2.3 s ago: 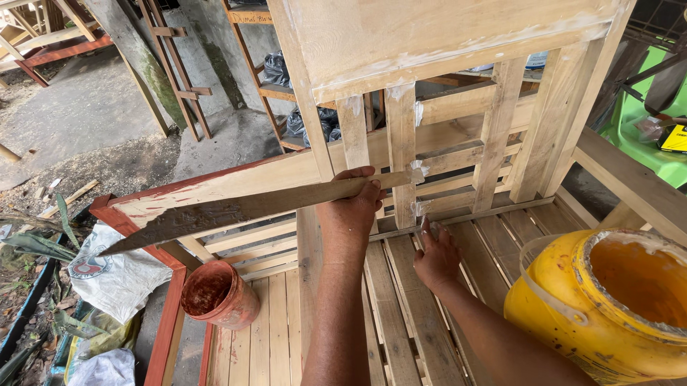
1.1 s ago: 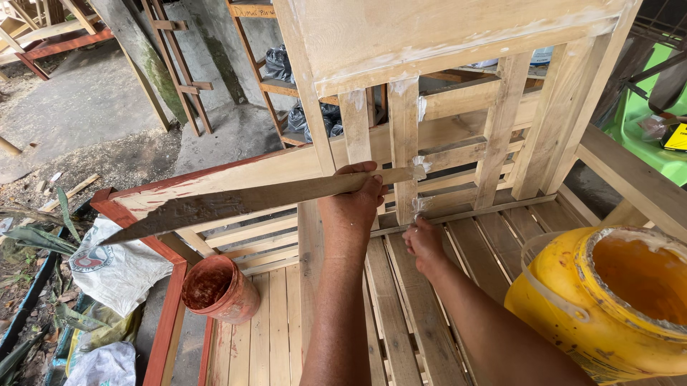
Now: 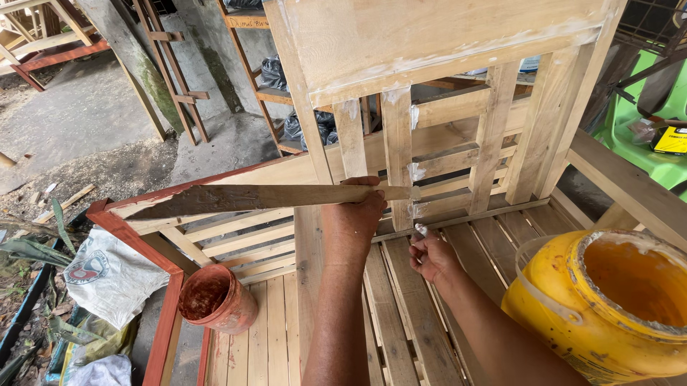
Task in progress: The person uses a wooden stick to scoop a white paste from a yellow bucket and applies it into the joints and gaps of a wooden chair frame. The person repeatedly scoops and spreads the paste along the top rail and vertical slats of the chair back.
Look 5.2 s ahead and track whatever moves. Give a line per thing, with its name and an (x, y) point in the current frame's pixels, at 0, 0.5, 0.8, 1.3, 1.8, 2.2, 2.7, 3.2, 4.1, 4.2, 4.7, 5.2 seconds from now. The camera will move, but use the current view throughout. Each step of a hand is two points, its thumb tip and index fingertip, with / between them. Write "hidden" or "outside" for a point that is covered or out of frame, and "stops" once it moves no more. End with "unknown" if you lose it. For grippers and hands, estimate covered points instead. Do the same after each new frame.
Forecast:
long flat wooden stick: (270, 196) (266, 198) (266, 197) (266, 197) (269, 197) (271, 197) (276, 204) (304, 186) (321, 217) (319, 211) (325, 215) (322, 203)
left hand: (378, 193)/(378, 183) (375, 191)/(373, 183) (375, 191)/(374, 181) (374, 191)/(373, 181) (376, 191)/(375, 182) (375, 191)/(374, 180) (373, 181)/(372, 171) (413, 168)/(413, 155) (415, 156)/(408, 147) (416, 152)/(408, 142) (418, 161)/(411, 152) (418, 150)/(412, 141)
right hand: (412, 242)/(414, 230) (409, 237)/(413, 222) (410, 235)/(412, 222) (401, 224)/(403, 217) (408, 234)/(410, 211) (406, 223)/(406, 203) (431, 201)/(434, 178) (475, 201)/(462, 167) (491, 135)/(460, 105) (484, 131)/(450, 102) (471, 118)/(441, 87) (478, 126)/(442, 106)

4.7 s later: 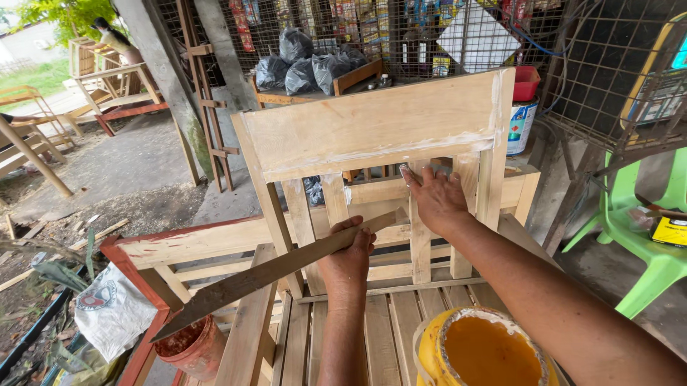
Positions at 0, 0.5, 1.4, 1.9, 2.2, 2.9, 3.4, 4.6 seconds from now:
long flat wooden stick: (279, 267) (279, 256) (282, 256) (285, 256) (287, 257) (286, 258) (293, 257) (291, 267)
right hand: (429, 195)/(404, 167) (433, 202)/(404, 182) (426, 205)/(415, 177) (430, 207)/(416, 175) (432, 219)/(418, 181) (440, 210)/(417, 184) (428, 200)/(413, 176) (447, 224)/(415, 199)

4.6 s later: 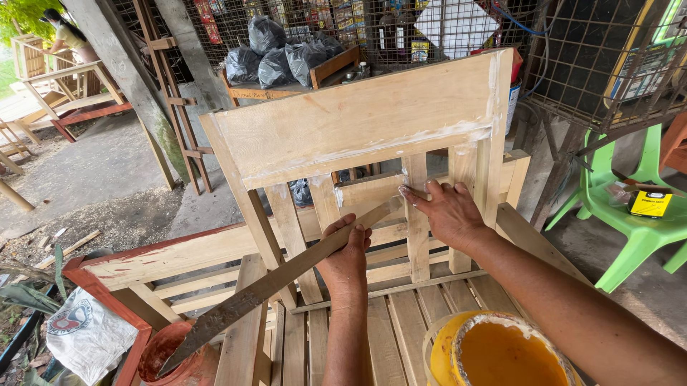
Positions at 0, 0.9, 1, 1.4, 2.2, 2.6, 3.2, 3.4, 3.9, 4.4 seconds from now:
long flat wooden stick: (281, 277) (274, 279) (275, 279) (274, 281) (269, 282) (269, 285) (273, 283) (273, 283) (276, 282) (279, 269)
left hand: (357, 227)/(353, 218) (351, 231)/(347, 223) (350, 233)/(346, 224) (348, 235)/(344, 226) (348, 233)/(345, 224) (347, 235)/(343, 226) (350, 236)/(346, 227) (350, 235)/(346, 226) (353, 235)/(349, 226) (366, 236)/(363, 228)
right hand: (440, 217)/(406, 192) (427, 209)/(400, 202) (427, 220)/(403, 210) (442, 246)/(405, 209) (432, 249)/(403, 223) (427, 245)/(407, 214) (428, 246)/(407, 213) (423, 241)/(407, 213) (425, 251)/(412, 228) (454, 271)/(435, 267)

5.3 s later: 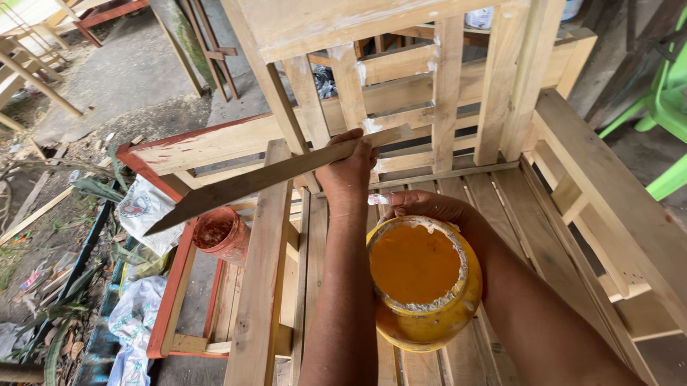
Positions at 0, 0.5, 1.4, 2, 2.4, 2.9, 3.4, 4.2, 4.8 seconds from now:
long flat wooden stick: (277, 173) (292, 165) (301, 152) (304, 158) stops
left hand: (366, 138)/(362, 131) (368, 143)/(366, 137) (378, 138)/(378, 131) (383, 146)/(383, 138) stops
right hand: (399, 205)/(382, 208) (444, 165)/(442, 137) (452, 164)/(449, 129) (454, 162)/(443, 129) (459, 162)/(440, 133) (454, 154)/(432, 133) (460, 173)/(441, 159) (442, 186)/(429, 161) (436, 179)/(435, 155)

